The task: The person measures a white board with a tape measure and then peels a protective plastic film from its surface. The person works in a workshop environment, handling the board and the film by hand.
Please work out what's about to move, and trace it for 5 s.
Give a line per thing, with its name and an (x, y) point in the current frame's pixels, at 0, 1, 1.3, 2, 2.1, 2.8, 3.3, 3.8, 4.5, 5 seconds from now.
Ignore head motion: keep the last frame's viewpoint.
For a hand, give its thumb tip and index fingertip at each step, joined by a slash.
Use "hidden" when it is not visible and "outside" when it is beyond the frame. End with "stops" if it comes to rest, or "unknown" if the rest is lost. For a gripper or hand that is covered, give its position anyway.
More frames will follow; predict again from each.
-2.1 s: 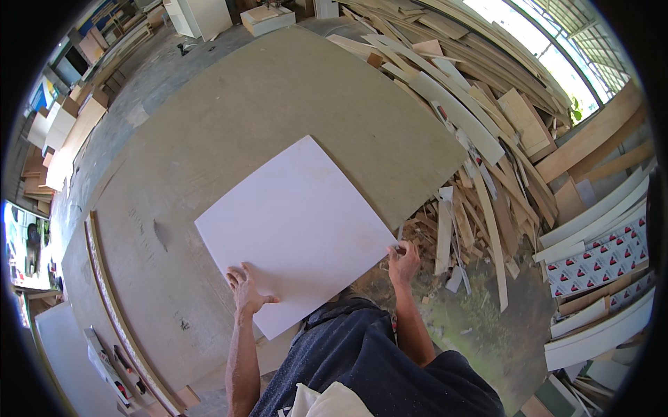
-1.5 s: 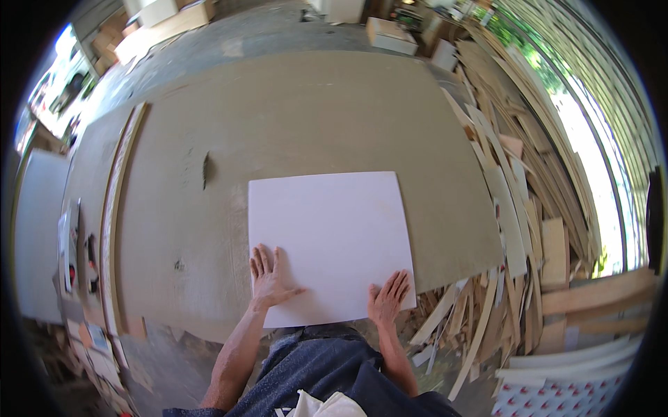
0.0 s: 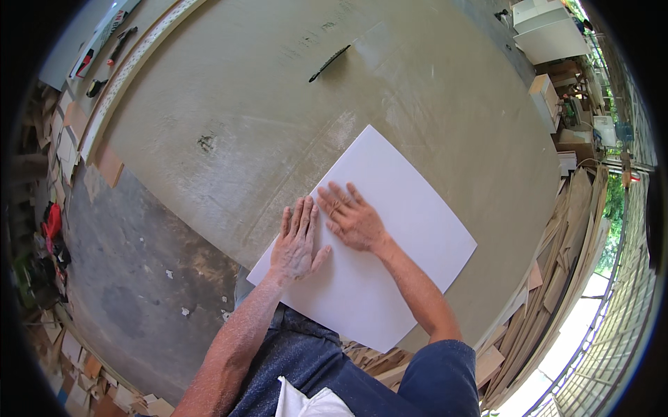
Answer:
white square board: (371, 240) (369, 249) (360, 252) (360, 253) (359, 253) (362, 252) (362, 278) outside outside (511, 400)
left hand: (328, 246)/(312, 205) (271, 282)/(260, 258) (264, 289)/(255, 270) (251, 264)/(261, 264) (251, 263)/(262, 263) (250, 261)/(260, 262) (244, 275)/(250, 284) outside outside (491, 402)/(485, 397)
right hand: (328, 218)/(323, 190) (323, 213)/(326, 183) (301, 246)/(297, 223) (267, 273)/(260, 271) (266, 273)/(261, 271) (266, 274)/(261, 269) (263, 297)/(264, 287) outside outside (478, 387)/(472, 379)

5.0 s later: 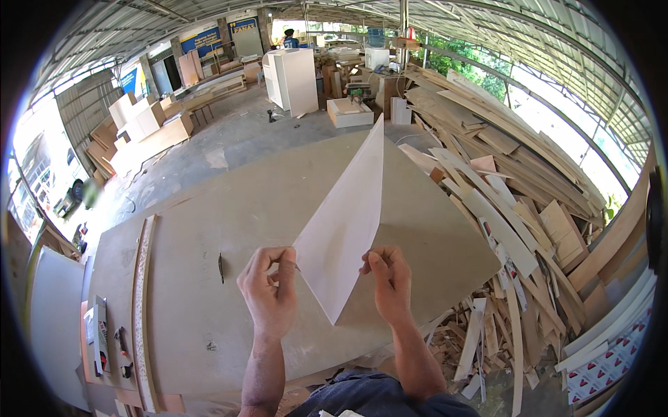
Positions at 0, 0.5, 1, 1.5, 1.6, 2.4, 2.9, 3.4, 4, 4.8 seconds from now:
white square board: (344, 231) (351, 215) (353, 210) (336, 220) (346, 218) (334, 218) (343, 227) (341, 234) (317, 242) (298, 265)
clear protective plastic film: hidden hidden hidden hidden hidden hidden (275, 260) (277, 249) (232, 238) (229, 290)
left hand: (290, 252)/(291, 255) (294, 254)/(295, 259) (303, 250)/(301, 253) (279, 244)/(280, 253) (287, 245)/(288, 254) (266, 240)/(268, 262) (261, 246)/(266, 258) (263, 213)/(258, 235) (211, 218)/(219, 231) (198, 261)/(208, 268)
right hand: (369, 256)/(364, 260) (303, 256)/(311, 261) (310, 264)/(325, 264) (330, 266)/(336, 267) (315, 257)/(324, 258) (346, 267)/(354, 277) (293, 266)/(283, 258) (280, 245)/(285, 248) (295, 343)/(290, 339) (236, 297)/(236, 293)

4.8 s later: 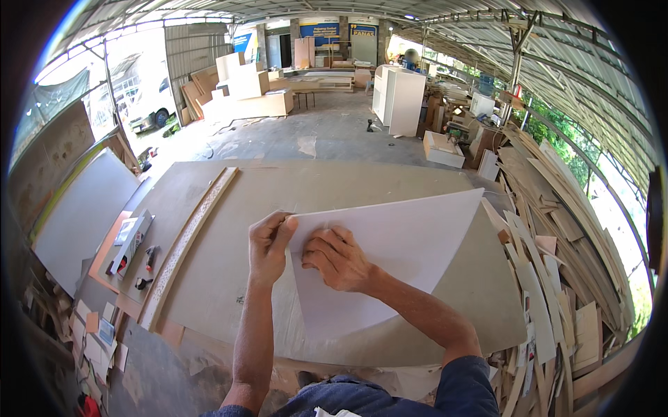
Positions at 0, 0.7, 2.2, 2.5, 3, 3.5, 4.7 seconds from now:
white square board: (378, 255) (361, 253) (355, 257) (365, 259) (363, 271) (368, 273) (382, 263)
clear protective plastic film: (307, 252) (313, 247) (348, 311) (330, 268) (346, 280) (342, 271) (363, 247)
left hand: (294, 216)/(297, 226) (275, 221)/(281, 231) (281, 245)/(278, 251) (279, 258)/(275, 263) (284, 267)/(280, 269) (288, 270)/(282, 270) (276, 234)/(273, 241)
right hand: (309, 261)/(312, 257) (312, 256)/(326, 255) (338, 306)/(343, 318) (331, 269)/(339, 280) (341, 285)/(348, 304) (351, 277)/(350, 278) (363, 272)/(362, 270)

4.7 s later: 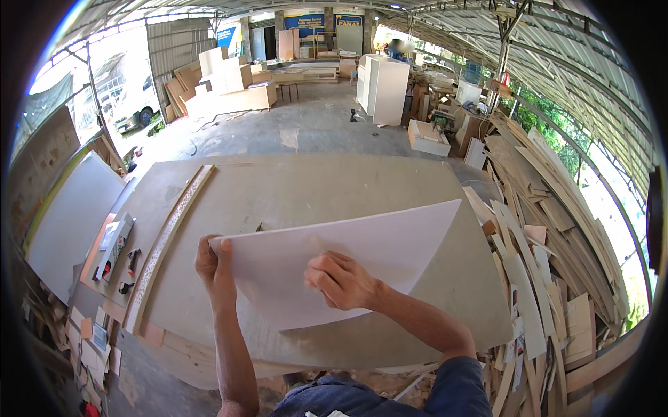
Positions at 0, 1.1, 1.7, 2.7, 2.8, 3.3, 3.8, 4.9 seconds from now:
white square board: (339, 267) (328, 256) (328, 261) (321, 268) (321, 268) (323, 273) (328, 270) (313, 271)
clear protective plastic film: (315, 250) (252, 220) (252, 234) (279, 255) (280, 258) (278, 279) (262, 262) (289, 266)
left hand: (225, 239)/(226, 246) (261, 232)/(260, 221) (254, 247)/(257, 244) (289, 262)/(287, 262) (290, 267)/(289, 267) (296, 292)/(295, 288) (248, 274)/(252, 264) (284, 284)/(280, 268)
right hand: (317, 277)/(314, 276) (322, 199)/(328, 191) (271, 223)/(303, 217) (264, 234)/(295, 232) (263, 235)/(294, 232) (262, 243)/(291, 236) (261, 236)/(288, 230) (273, 234)/(307, 227)

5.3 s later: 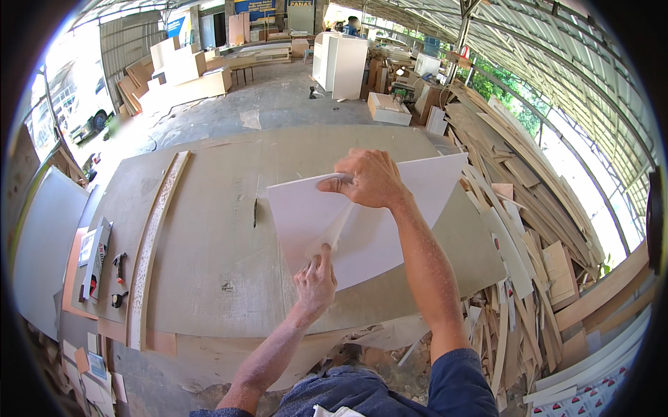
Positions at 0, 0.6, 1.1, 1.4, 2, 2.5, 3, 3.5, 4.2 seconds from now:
white square board: (360, 225) (368, 232) (372, 228) (386, 225) (400, 218) (398, 216) (395, 217) (392, 218) (398, 215)
clear protective plastic film: (329, 236) (339, 241) (330, 249) (331, 250) (342, 230) (333, 228) (327, 236) (336, 237) (342, 230)
left hand: (324, 264)/(325, 246) (327, 260)/(327, 254) (354, 259)/(339, 255) (354, 218)/(343, 211) (353, 192)/(333, 190) (334, 193)/(328, 194) (339, 193)/(333, 190) (350, 210)/(347, 210) (356, 189)/(351, 197)
right hand: (319, 193)/(350, 185) (400, 168)/(414, 166) (429, 180)/(448, 171) (423, 182)/(443, 174) (418, 181)/(436, 174) (417, 179)/(431, 169) (420, 177)/(436, 172) (416, 176)/(435, 171) (412, 176)/(429, 171)

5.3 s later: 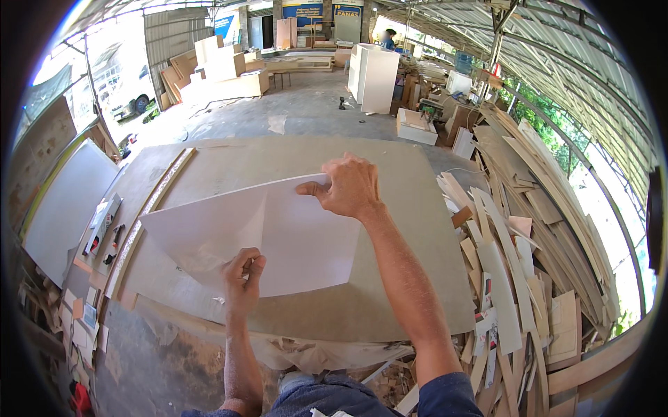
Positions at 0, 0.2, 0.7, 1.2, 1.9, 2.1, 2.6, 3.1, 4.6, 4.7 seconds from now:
clear protective plastic film: (238, 242) (239, 246) (247, 250) (241, 233) (227, 226) (230, 228) (239, 230) (246, 233) (259, 244) (259, 243)
left hand: (264, 255)/(260, 259) (267, 263)/(263, 267) (273, 275)/(271, 278) (274, 244)/(255, 240) (271, 202)/(273, 198) (272, 197)/(269, 193) (290, 207)/(286, 208) (297, 225)/(289, 228) (328, 241)/(322, 251) (329, 240)/(320, 251)
right hand: (297, 193)/(336, 188) (297, 194)/(338, 188) (298, 192)/(335, 185) (299, 191)/(336, 182) (297, 188)/(336, 181) (295, 186)/(335, 181) (294, 186)/(334, 180) (291, 185)/(331, 184) (281, 200)/(326, 201) (281, 201)/(326, 201)

